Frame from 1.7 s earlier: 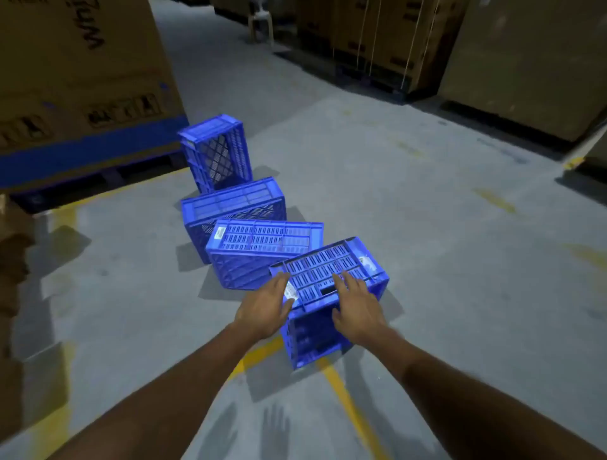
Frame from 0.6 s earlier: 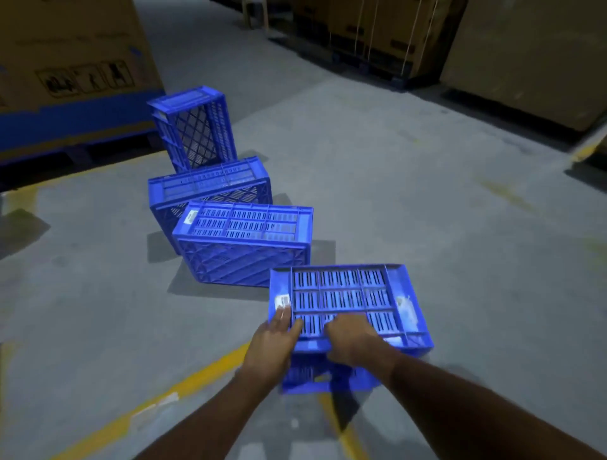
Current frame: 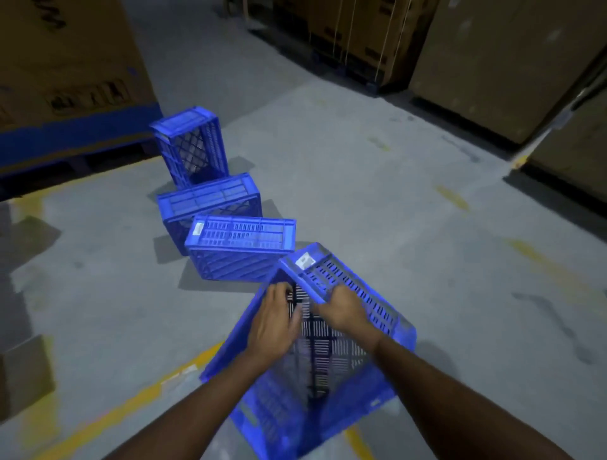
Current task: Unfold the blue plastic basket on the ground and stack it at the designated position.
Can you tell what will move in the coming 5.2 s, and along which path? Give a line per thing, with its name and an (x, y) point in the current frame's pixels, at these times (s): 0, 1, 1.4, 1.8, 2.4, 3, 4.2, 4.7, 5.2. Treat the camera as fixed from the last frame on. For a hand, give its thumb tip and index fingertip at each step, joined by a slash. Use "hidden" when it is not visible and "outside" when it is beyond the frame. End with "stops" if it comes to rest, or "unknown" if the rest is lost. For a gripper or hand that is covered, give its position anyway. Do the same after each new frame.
blue plastic basket: (310, 351) (421, 109) (490, 35) outside (479, 5) outside (460, 89) (443, 124) (445, 126)
left hand: (301, 304)/(291, 295) outside outside outside (486, 25)/(490, 21) (521, 5)/(523, 2) (463, 100)/(466, 100) (446, 135)/(448, 136) (446, 136)/(448, 137)
right hand: (311, 307)/(325, 312) (468, 46)/outside (546, 10)/outside outside outside outside/(548, 2) (477, 98)/(481, 98) (458, 136)/(461, 134) (458, 142)/(463, 139)

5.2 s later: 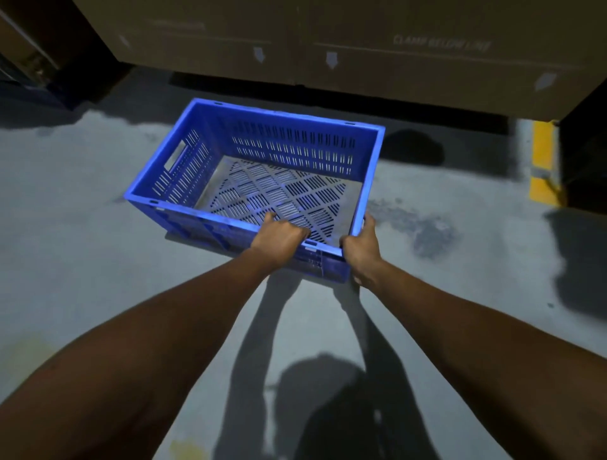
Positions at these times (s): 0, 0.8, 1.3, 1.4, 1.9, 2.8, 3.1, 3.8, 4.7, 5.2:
blue plastic basket: (266, 188) (263, 189) (261, 183) (258, 199) stops
left hand: (291, 239)/(300, 237) (286, 243)/(294, 235) (310, 234)/(292, 197) (306, 209)/(282, 172) unknown
right hand: (343, 243)/(357, 213) (346, 235)/(360, 210) (342, 229)/(370, 210) (338, 212)/(365, 184) unknown

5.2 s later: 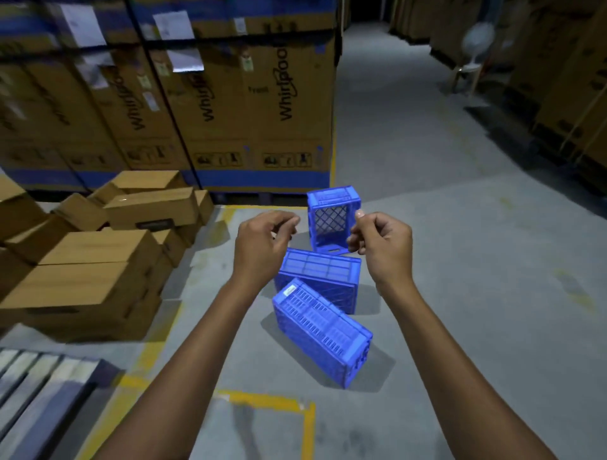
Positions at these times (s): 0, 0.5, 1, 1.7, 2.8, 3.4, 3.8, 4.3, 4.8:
blue plastic basket: (322, 332) (322, 332) (322, 332) (322, 332) (313, 325) (324, 342) (325, 362) (299, 334) (295, 280)
left hand: (292, 218)/(295, 221) (245, 222)/(248, 227) (266, 220)/(269, 221) (303, 310)/(307, 309) (323, 348)/(324, 340) (320, 358)/(315, 360) (303, 356)/(309, 340) (279, 336)/(291, 321) (288, 266)/(292, 255)
right hand: (360, 213)/(353, 235) (295, 204)/(293, 224) (309, 222)/(305, 234) (333, 338)/(340, 332) (339, 349)/(352, 338) (328, 372)/(332, 374) (329, 371)/(334, 366) (308, 339)/(316, 320) (314, 280)/(342, 269)

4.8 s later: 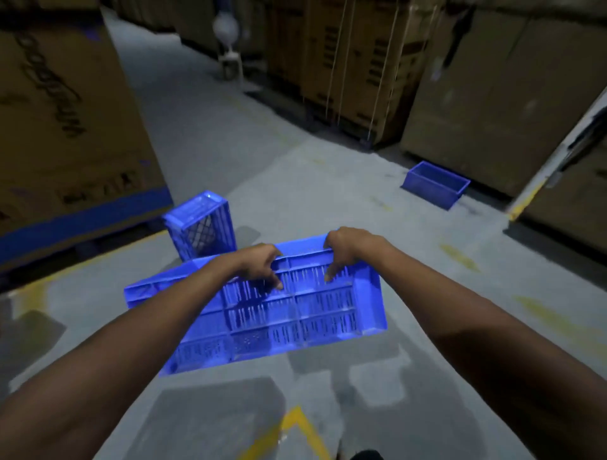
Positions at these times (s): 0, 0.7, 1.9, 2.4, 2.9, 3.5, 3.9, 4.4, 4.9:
blue plastic basket: (266, 304) (364, 158) (423, 57) (445, 58) (429, 66) (435, 68) (435, 80) (419, 120) (414, 137)
left hand: (280, 288)/(273, 276) (367, 163)/(367, 154) (420, 87)/(418, 82) (443, 78)/(443, 72) (425, 89)/(426, 87) (431, 92)/(431, 93) (428, 103)/(429, 104) (413, 138)/(414, 139) (410, 153)/(411, 154)
right hand: (325, 282)/(332, 259) (403, 168)/(414, 156) (441, 90)/(447, 89) (463, 84)/(469, 77) (447, 83)/(445, 82) (446, 93)/(445, 94) (442, 104)/(440, 105) (423, 142)/(423, 141) (420, 157)/(419, 157)

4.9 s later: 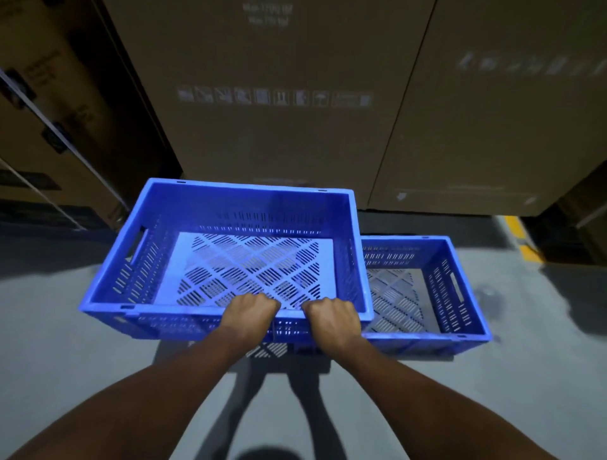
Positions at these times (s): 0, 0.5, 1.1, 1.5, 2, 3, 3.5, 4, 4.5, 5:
blue plastic basket: (237, 261) (262, 256) (297, 264) (342, 266) (384, 265) (391, 265) (398, 265) (398, 270) stops
left hand: (262, 311)/(268, 308) (285, 300)/(291, 300) (331, 317)/(326, 304) (332, 314)/(326, 301) (381, 312)/(376, 305) (390, 296)/(367, 312) (410, 308)/(379, 285) unknown
right hand: (317, 316)/(310, 312) (338, 307)/(331, 305) (388, 310)/(380, 307) (436, 312)/(429, 306) (489, 317)/(479, 309) (442, 319)/(454, 304) (454, 336)/(463, 272) unknown

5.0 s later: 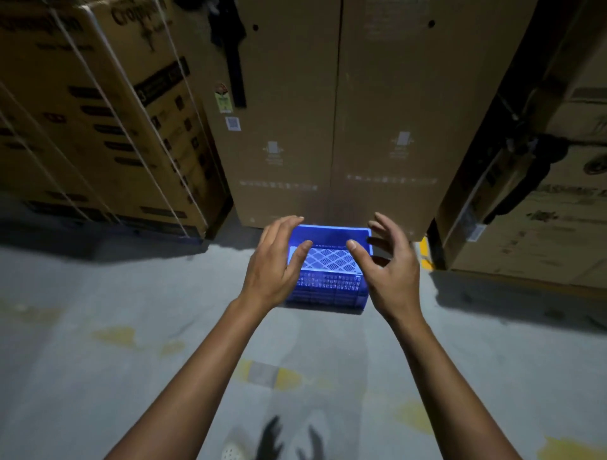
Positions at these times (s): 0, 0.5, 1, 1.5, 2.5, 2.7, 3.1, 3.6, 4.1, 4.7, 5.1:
left hand: (307, 240)/(301, 218) outside/(278, 392) unknown
right hand: (350, 240)/(375, 215) outside/(427, 413) unknown

